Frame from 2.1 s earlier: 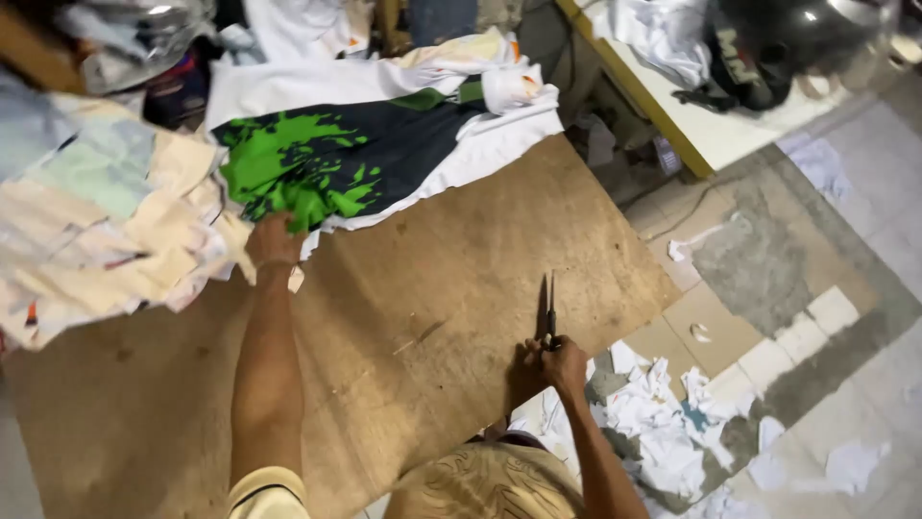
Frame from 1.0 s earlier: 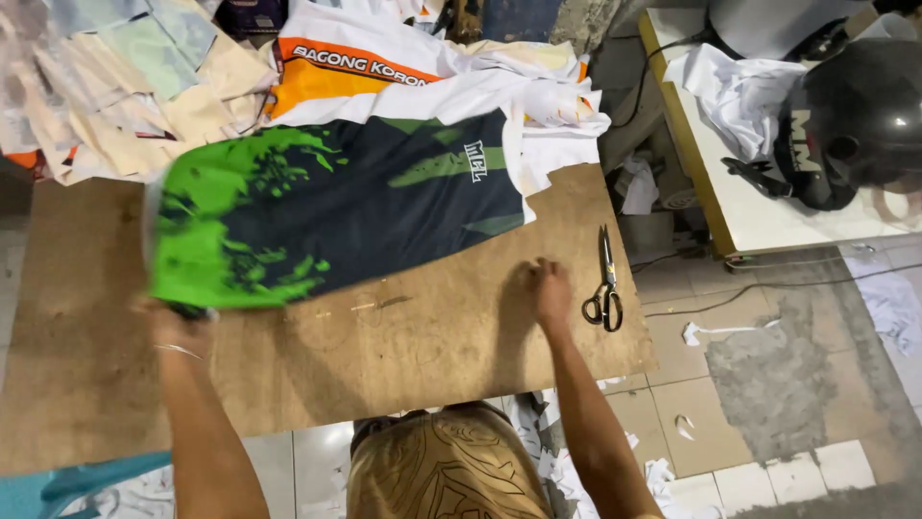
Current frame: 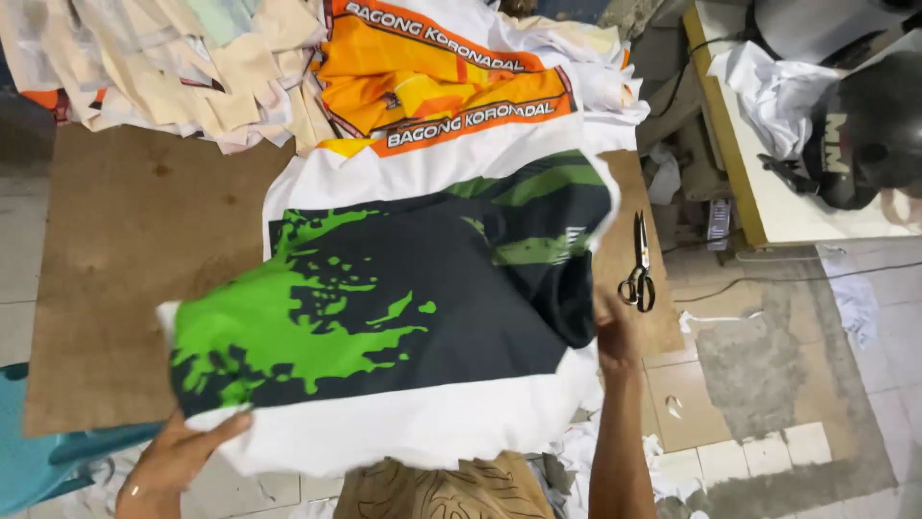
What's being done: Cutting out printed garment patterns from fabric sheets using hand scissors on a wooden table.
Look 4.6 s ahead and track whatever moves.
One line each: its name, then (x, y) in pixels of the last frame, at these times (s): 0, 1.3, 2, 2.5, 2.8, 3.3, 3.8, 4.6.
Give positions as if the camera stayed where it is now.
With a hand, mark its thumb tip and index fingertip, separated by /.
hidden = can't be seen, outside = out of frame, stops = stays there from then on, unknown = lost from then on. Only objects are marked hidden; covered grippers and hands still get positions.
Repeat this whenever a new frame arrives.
white fabric sheet with green-black and orange jersey prints: (403, 296) (421, 251) (414, 224) (413, 247) (408, 268) (414, 321) (414, 288) (410, 271)
left hand: (235, 417)/(236, 400) (377, 155)/(328, 146) (351, 215)/(318, 191) (261, 370)/(229, 369) (230, 403)/(220, 407) (239, 500)/(213, 469) (185, 363)/(192, 363) (308, 345)/(267, 326)
right hand: (615, 301)/(606, 280) (498, 153)/(521, 138) (516, 185)/(536, 159) (594, 335)/(619, 335) (616, 359)/(622, 367) (619, 454)/(636, 426) (648, 314)/(634, 311) (544, 321)/(564, 312)

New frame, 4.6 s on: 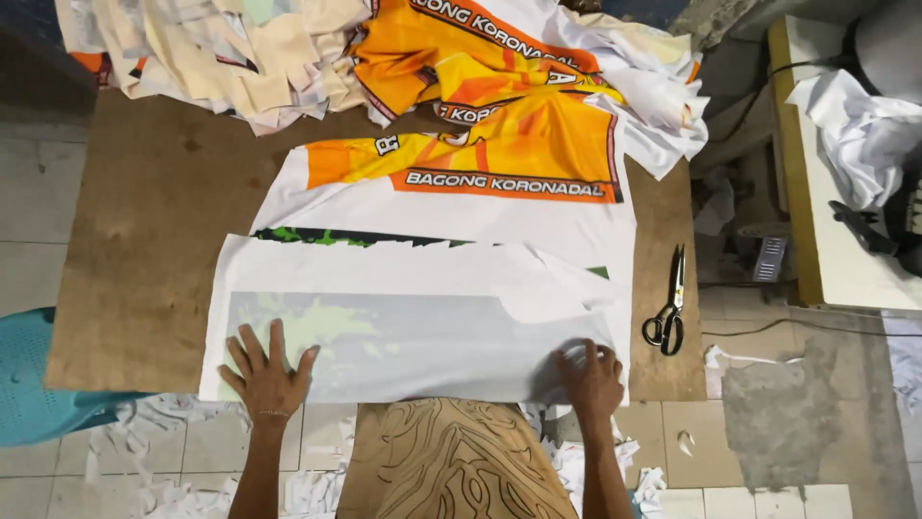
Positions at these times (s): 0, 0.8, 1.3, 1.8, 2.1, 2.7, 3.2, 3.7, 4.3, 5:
white fabric sheet with green-black and orange jersey prints: (425, 281) (413, 251) (417, 252) (410, 257) (415, 266) (426, 270) (423, 268) (422, 249) (423, 245) (404, 247)
left hand: (311, 347)/(274, 321) (308, 169)/(276, 148) (311, 283)/(276, 263) (299, 283)/(263, 264) (295, 285)/(266, 265) (224, 235)/(219, 232) (213, 229)/(205, 228) (217, 196)/(214, 196) (224, 193)/(211, 192) (234, 308)/(183, 305)
right hand: (559, 350)/(583, 343) (548, 187)/(567, 166) (549, 275)/(564, 253) (565, 266)/(583, 249) (584, 281)/(606, 265) (601, 257)/(610, 249) (622, 240)/(622, 238) (625, 205)/(621, 208) (618, 204)/(628, 204) (585, 352)/(600, 359)

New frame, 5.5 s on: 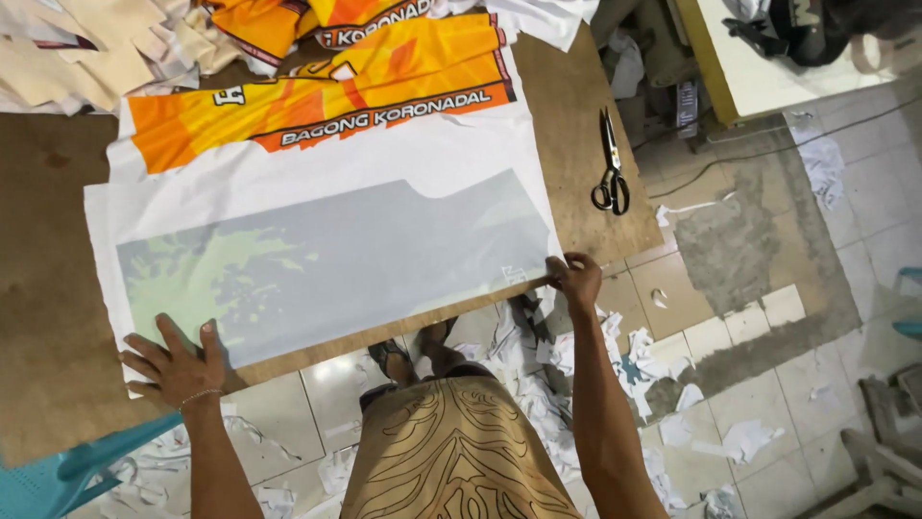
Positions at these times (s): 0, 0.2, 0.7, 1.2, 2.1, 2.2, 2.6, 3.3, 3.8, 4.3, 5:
black-handled tailor scissors: (611, 169) (611, 169) (611, 169) (611, 169) (611, 169) (611, 169) (609, 163) (594, 301) (572, 263) (571, 263) (544, 248)
white fabric sheet with green-black and orange jersey prints: (324, 216) (331, 224) (365, 221) (385, 206) (373, 196) (370, 198) (370, 195) (373, 199) (385, 200) (390, 199) (371, 182)
left hand: (209, 322)/(152, 315) (229, 317)/(174, 303) (495, 268)/(490, 247) (554, 255)/(544, 253) (495, 151)/(489, 123) (492, 143)/(484, 115) (588, 254)/(573, 235) (530, 222)/(515, 187) (534, 224)/(518, 188) (532, 223)/(515, 189) (524, 219)/(512, 187)
right hand: (549, 258)/(562, 257) (554, 258)/(563, 258) (547, 266)/(559, 251) (557, 264)/(566, 247) (553, 258)/(562, 240) (554, 247)/(564, 231) (605, 195)/(611, 183) (593, 330)/(605, 308) (573, 291)/(586, 281) (573, 291)/(579, 283) (532, 262)/(543, 270)

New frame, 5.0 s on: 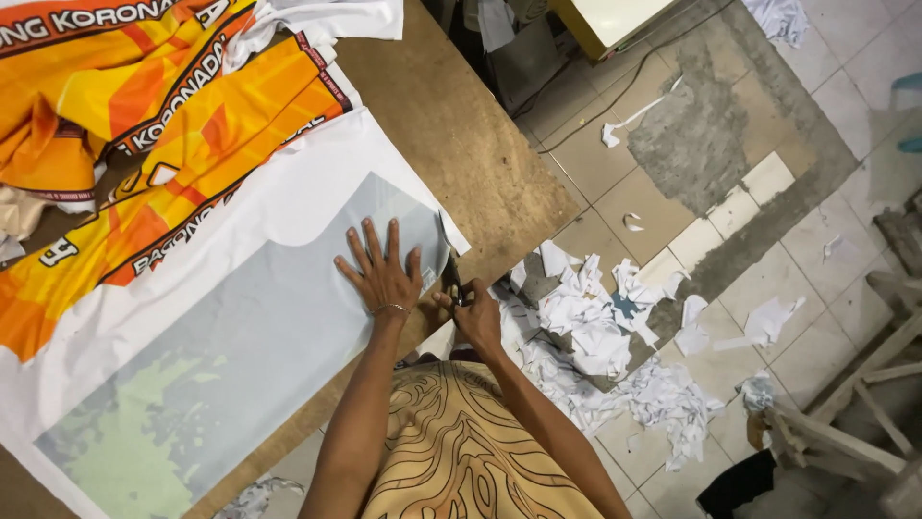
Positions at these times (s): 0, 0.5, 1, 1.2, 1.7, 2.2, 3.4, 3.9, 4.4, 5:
black-handled tailor scissors: (451, 271) (463, 246) (461, 227) (461, 228) (436, 209) (411, 202) (393, 139) (379, 156) (364, 187) (356, 227)
white fabric sheet with green-black and orange jersey prints: (223, 296) (221, 291) (238, 293) (240, 290) (226, 294) (209, 299) (199, 299) (205, 309) stops
left hand: (416, 252)/(392, 222) (419, 249)/(393, 221) (420, 248)/(394, 219) (419, 247)/(394, 219) (419, 248)/(393, 221) (417, 248)/(391, 220) (465, 224)/(428, 200) (458, 218)/(420, 197) (460, 227)/(424, 201) (341, 295)/(318, 286)
right hand: (438, 297)/(457, 295) (472, 286)/(480, 268) (502, 251)/(493, 234) (497, 252)/(491, 240) (465, 236)/(461, 226) (428, 229)/(434, 208) (415, 138)/(402, 127) (403, 158)/(387, 145) (388, 193)/(378, 171) (372, 254)/(380, 219)

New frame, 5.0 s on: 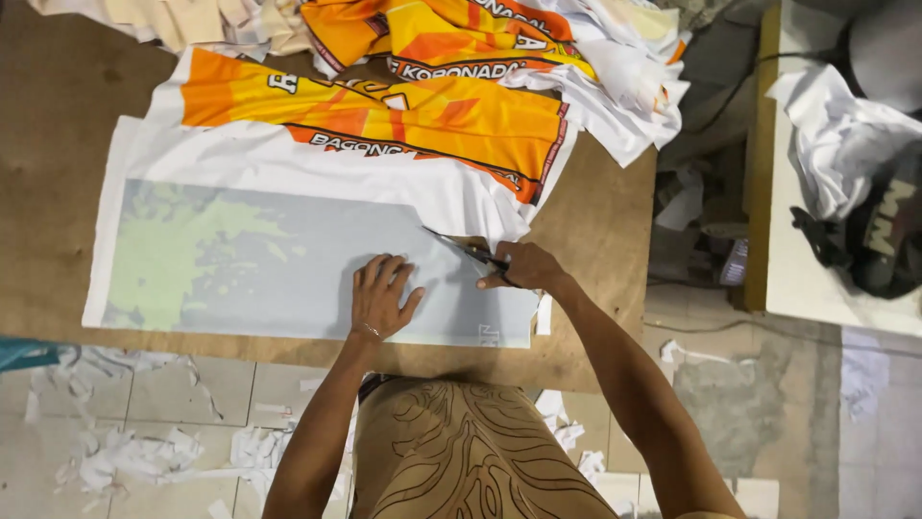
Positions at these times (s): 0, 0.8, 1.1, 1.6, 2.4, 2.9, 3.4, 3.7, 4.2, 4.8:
black-handled tailor scissors: (474, 254) (429, 254) (425, 250) (450, 208) (444, 199) (411, 202) (378, 200) (372, 199) (424, 238) (382, 229)
white fabric sheet with green-black and orange jersey prints: (331, 209) (309, 216) (311, 219) (316, 214) (312, 209) (309, 210) (299, 212) (298, 215) (289, 224) (289, 229)
left hand: (421, 290)/(412, 268) (399, 284)/(405, 267) (402, 292)/(406, 268) (425, 294)/(416, 260) (427, 294)/(418, 258) (424, 296)/(419, 265) (420, 295)/(416, 265) (420, 298)/(415, 265) (412, 333)/(408, 294) (298, 277)/(258, 247)
right hand: (477, 287)/(500, 267) (420, 286)/(443, 280) (421, 283)/(436, 275) (464, 235)/(475, 199) (459, 223)/(465, 205) (421, 225)/(436, 205) (385, 222)/(404, 203) (377, 222)/(397, 201) (442, 274)/(444, 231) (391, 264)/(406, 227)

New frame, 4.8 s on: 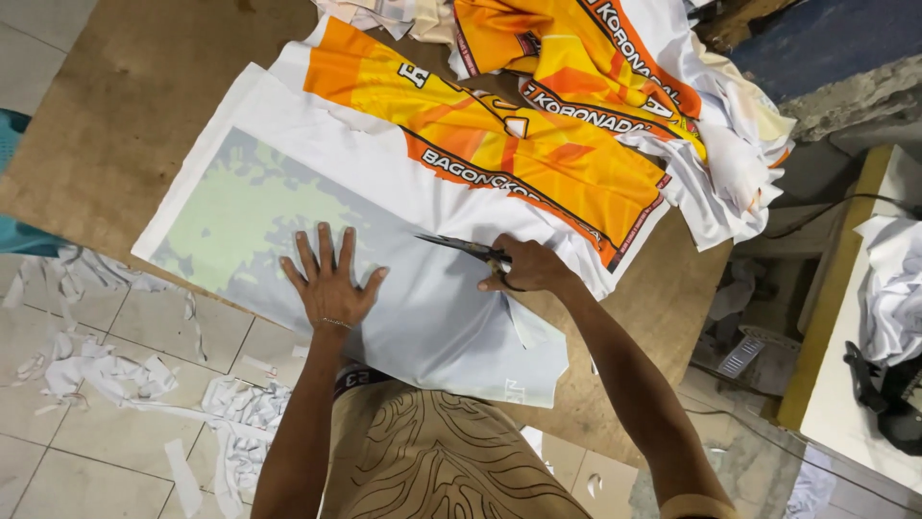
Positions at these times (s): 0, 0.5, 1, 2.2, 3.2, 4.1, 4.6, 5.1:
black-handled tailor scissors: (477, 251) (452, 241) (439, 234) (395, 221) (521, 198) (453, 269) (461, 305) (537, 122)
left hand: (382, 273)/(351, 232) (381, 270)/(341, 228) (381, 269)/(334, 229) (383, 277)/(329, 241) (340, 186)/(345, 162) (365, 170)/(374, 155) (301, 220)/(283, 176) (298, 226)/(265, 191)
right hand: (480, 290)/(497, 254) (456, 280)/(476, 246) (441, 270)/(461, 240) (395, 255)/(418, 231) (507, 225)/(527, 210) (448, 301)/(468, 287) (451, 326)/(465, 310) (525, 183)/(543, 162)

